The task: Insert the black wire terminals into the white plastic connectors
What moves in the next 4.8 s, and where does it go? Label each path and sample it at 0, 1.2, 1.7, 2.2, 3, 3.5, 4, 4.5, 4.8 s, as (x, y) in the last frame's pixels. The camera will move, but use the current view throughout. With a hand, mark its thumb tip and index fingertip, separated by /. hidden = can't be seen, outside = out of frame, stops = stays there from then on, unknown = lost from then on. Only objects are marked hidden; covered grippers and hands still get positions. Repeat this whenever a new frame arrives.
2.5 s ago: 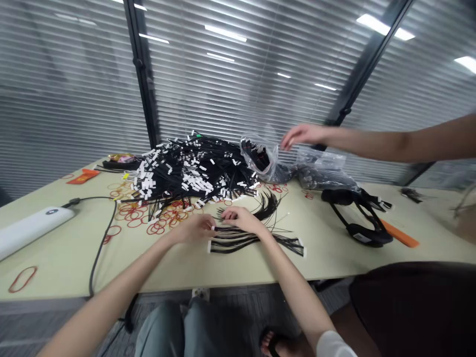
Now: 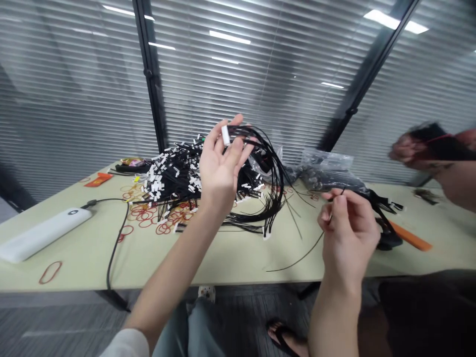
black wire harness with white connectors: (278, 171) (285, 212) (288, 214) (298, 204) (294, 310) (252, 349) hidden hidden hidden
black wire harness with white connectors: (229, 224) (229, 224) (229, 224) (223, 232) stops
single black wire: (316, 243) (263, 263) (240, 253) (207, 259) (224, 254) (234, 251) stops
left hand: (244, 144)/(235, 124) (260, 272)/(266, 257) (267, 265)/(266, 271) (247, 236)/(244, 218) (222, 280)/(214, 237) (220, 322)/(220, 273) outside/(219, 345) unknown
right hand: (338, 201)/(338, 195) (286, 200)/(285, 207) (287, 200)/(286, 208) (301, 203)/(295, 211) (302, 311)/(297, 320) (296, 326)/(285, 309) unknown

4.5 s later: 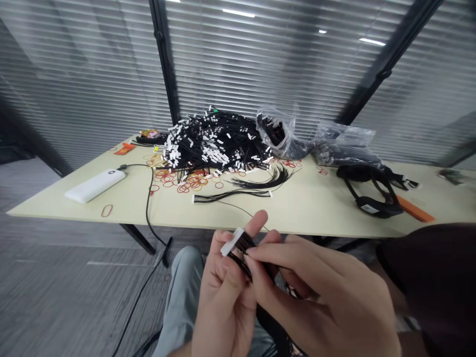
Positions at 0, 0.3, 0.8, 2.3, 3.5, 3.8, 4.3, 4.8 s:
black wire harness with white connectors: (257, 278) (255, 283) (275, 200) (229, 179) (225, 177) (224, 177) stops
left hand: (231, 256)/(234, 242) (236, 263)/(233, 251) (240, 129)/(241, 124) (217, 184)/(218, 183) (216, 182)/(218, 179) (215, 183)/(217, 180) (216, 185)/(216, 172) (213, 185)/(214, 170)
right hand: (255, 260)/(256, 270) (251, 262)/(254, 271) (285, 163)/(281, 170) (230, 180)/(226, 178) (222, 179)/(221, 183) (223, 179)/(221, 184) (222, 179)/(220, 178) (222, 180)/(220, 179)

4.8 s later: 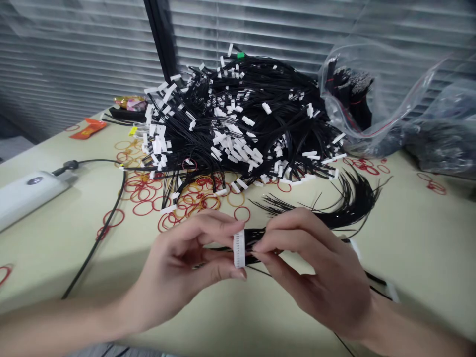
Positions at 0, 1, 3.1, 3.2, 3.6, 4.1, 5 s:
black wire harness with white connectors: (264, 244) (271, 226) (287, 223) (288, 223) (290, 228) (288, 236) (289, 236)
left hand: (239, 269)/(246, 232) (226, 215)/(228, 195) (213, 206)/(213, 180) (213, 213)/(215, 183) (217, 215)/(216, 183) (217, 221)/(218, 194) unknown
right hand: (265, 249)/(260, 250) (279, 222)/(278, 212) (378, 277)/(363, 275) (382, 276)/(355, 272) (406, 319)/(370, 282) (326, 286)/(320, 240) (257, 226)/(251, 219)

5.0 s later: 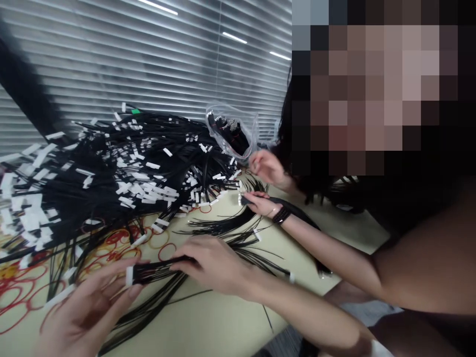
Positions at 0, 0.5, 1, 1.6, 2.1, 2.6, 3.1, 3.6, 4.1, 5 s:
black wire harness with white connectors: (205, 260) (201, 262) (195, 260) (198, 258) (197, 263) (201, 261) (209, 259) (213, 264) (205, 267) (208, 273)
single black wire: hidden hidden hidden hidden (204, 229) (204, 224) (227, 259) hidden hidden (240, 316)
right hand: (172, 266)/(170, 262) (170, 268)/(168, 259) (172, 264)/(169, 260) (197, 236)/(190, 236) (201, 237)/(197, 242) (200, 228)/(193, 232) (214, 233)/(205, 228) unknown

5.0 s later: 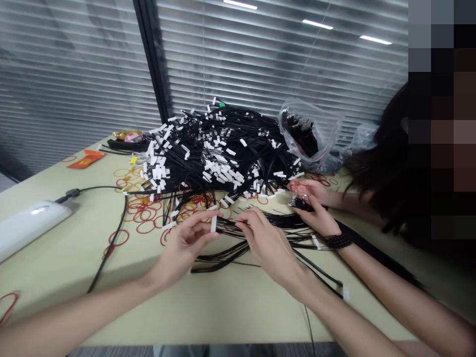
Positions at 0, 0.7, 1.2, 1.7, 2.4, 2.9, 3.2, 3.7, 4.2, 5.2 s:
single black wire: (301, 293) (297, 291) (294, 293) (285, 294) (287, 295) (288, 295) (288, 296) (291, 296) (289, 296) (284, 297)
left hand: (221, 235)/(221, 217) (217, 232)/(218, 214) (218, 233)/(219, 217) (213, 240)/(221, 229) (215, 237)/(218, 220) (214, 236)/(217, 219) (216, 238)/(217, 221) (216, 237)/(217, 220) (219, 241)/(220, 219) (219, 242)/(221, 225)
right hand: (238, 227)/(235, 227) (235, 234)/(229, 234) (234, 231)/(229, 229) (237, 231)/(231, 225) (241, 229)/(235, 227) (241, 231)/(235, 228) (241, 231)/(236, 228) (243, 229)/(237, 227) (237, 231)/(235, 231) (236, 234)/(232, 235)

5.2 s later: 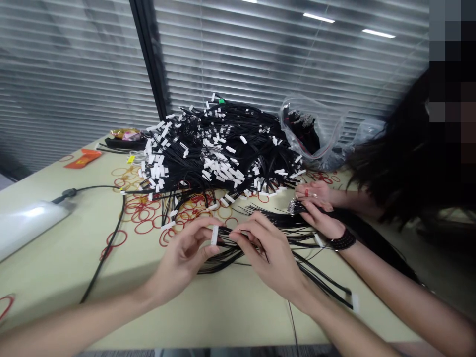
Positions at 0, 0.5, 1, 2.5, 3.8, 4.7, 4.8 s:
black wire harness with white connectors: (283, 250) (283, 250) (276, 249) (274, 245) (279, 249) stops
single black wire: (288, 300) (288, 301) (292, 293) hidden (237, 290) (235, 283) (235, 282)
left hand: (219, 243)/(221, 225) (219, 242)/(219, 226) (218, 235)/(218, 218) (216, 231)/(215, 213) (220, 247)/(221, 227) stops
right hand: (237, 234)/(233, 235) (237, 236)/(235, 239) (244, 231)/(242, 220) unknown

